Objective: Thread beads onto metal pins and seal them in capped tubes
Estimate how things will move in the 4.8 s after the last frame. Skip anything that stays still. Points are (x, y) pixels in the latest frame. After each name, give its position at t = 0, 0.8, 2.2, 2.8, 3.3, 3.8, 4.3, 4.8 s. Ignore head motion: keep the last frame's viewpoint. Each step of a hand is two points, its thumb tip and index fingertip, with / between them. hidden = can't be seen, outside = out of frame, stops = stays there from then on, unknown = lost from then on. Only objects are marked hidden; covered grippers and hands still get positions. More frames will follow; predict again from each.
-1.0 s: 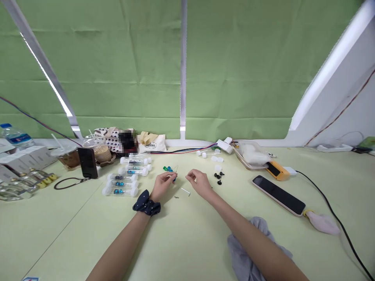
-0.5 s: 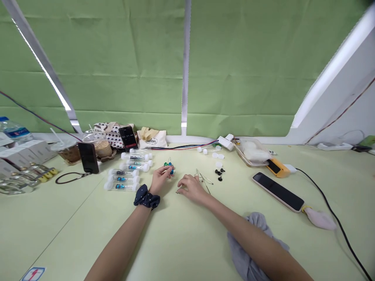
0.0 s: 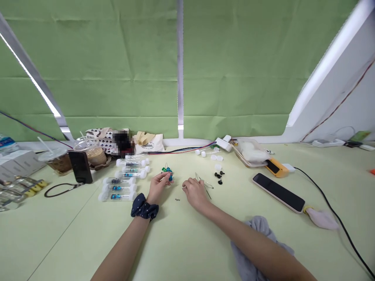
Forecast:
blue bead with metal pins: (171, 179) (170, 178) (169, 180) (170, 180) (171, 181) (167, 184) stops
left hand: (170, 176)/(172, 174) (170, 175)/(172, 174) (169, 176)/(172, 175) (169, 177)/(172, 175) (171, 176)/(173, 175) (166, 182)/(168, 180) stops
right hand: (184, 188)/(184, 190) (183, 194)/(180, 195) (183, 201)/(179, 199) (180, 202)/(176, 202) (181, 200)/(176, 201) (182, 199)/(177, 200) (183, 200)/(178, 199) (184, 208)/(181, 203)

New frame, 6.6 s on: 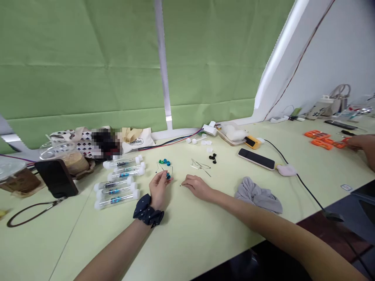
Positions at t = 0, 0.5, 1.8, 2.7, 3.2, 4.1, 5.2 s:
blue bead with metal pins: (168, 176) (169, 176) (179, 177) (186, 176) (182, 176) (183, 173) (181, 176)
small silver metal tool: (194, 166) (194, 166) hidden hidden (184, 172) hidden hidden
left hand: (167, 173)/(167, 172) (168, 173)/(168, 172) (178, 174)/(177, 173) (190, 179)/(185, 173) (186, 178)/(181, 176) (186, 176)/(183, 173) (187, 177)/(181, 177)
right hand: (185, 184)/(182, 187) (186, 183)/(183, 186) (196, 170)/(191, 172) (192, 170)/(187, 171) (187, 171)/(183, 172) (188, 170)/(184, 172) (187, 173)/(183, 175)

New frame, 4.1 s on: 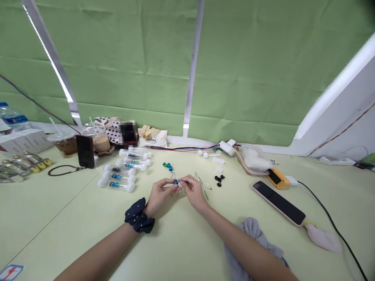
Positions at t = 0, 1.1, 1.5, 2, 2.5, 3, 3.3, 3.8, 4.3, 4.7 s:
left hand: (177, 187)/(176, 183) (177, 189)/(172, 186) (177, 190)/(173, 187) stops
right hand: (182, 182)/(177, 182) (180, 184)/(176, 185) (181, 184)/(178, 187) (182, 184)/(180, 188) (182, 185)/(178, 188) (182, 186)/(179, 188) stops

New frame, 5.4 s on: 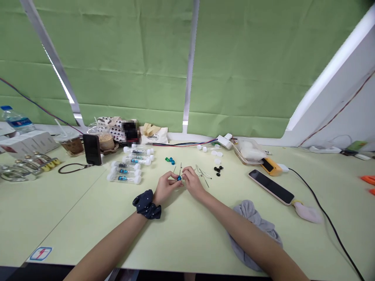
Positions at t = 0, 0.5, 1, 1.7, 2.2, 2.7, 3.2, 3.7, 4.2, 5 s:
blue bead with metal pins: (179, 179) (177, 177) (178, 178) (174, 176) (174, 176) (170, 172) (166, 171) (170, 172) (172, 172) (174, 175)
black bead: (215, 169) (215, 169) (215, 169) (215, 169) (215, 169) (215, 169) (208, 168) (200, 167) (192, 166) (178, 176)
left hand: (182, 181)/(178, 180) (180, 180)/(176, 178) (181, 181)/(176, 178) (176, 178)/(176, 175) (174, 178)/(179, 175) (172, 174)/(172, 171) (170, 171)/(169, 169) (169, 172)/(170, 169) (171, 175)/(171, 170) (173, 177)/(172, 174)
right hand: (185, 175)/(183, 179) (186, 175)/(184, 178) (185, 175)/(183, 179) (181, 177)/(179, 181) (179, 180)/(180, 183) (185, 177)/(182, 178) (210, 166)/(211, 163) (212, 168)/(210, 170) (190, 166)/(190, 163) (178, 178)/(180, 174)

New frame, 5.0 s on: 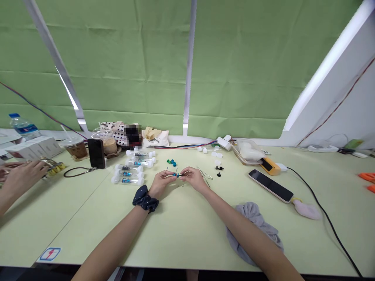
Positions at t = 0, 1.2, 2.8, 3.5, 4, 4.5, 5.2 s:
blue bead with metal pins: (176, 176) (177, 174) (178, 176) (183, 171) (179, 175) stops
right hand: (180, 179)/(182, 175) (183, 170)/(183, 177) (184, 172)/(181, 173) (185, 171)/(181, 169) (181, 174)/(178, 172) (181, 174)/(179, 172) (182, 178)/(181, 172)

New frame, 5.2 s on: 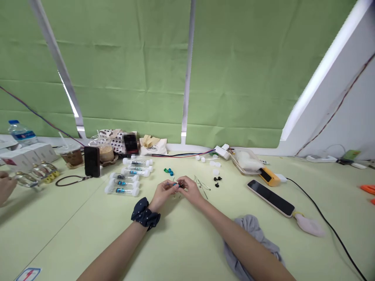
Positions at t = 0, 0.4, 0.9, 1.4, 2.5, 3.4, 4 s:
right hand: (178, 188)/(178, 182) (181, 183)/(181, 180) (182, 182)/(182, 188) (181, 183)/(182, 182) (182, 183)/(182, 181) (180, 187)/(181, 179) (182, 180)/(181, 190)

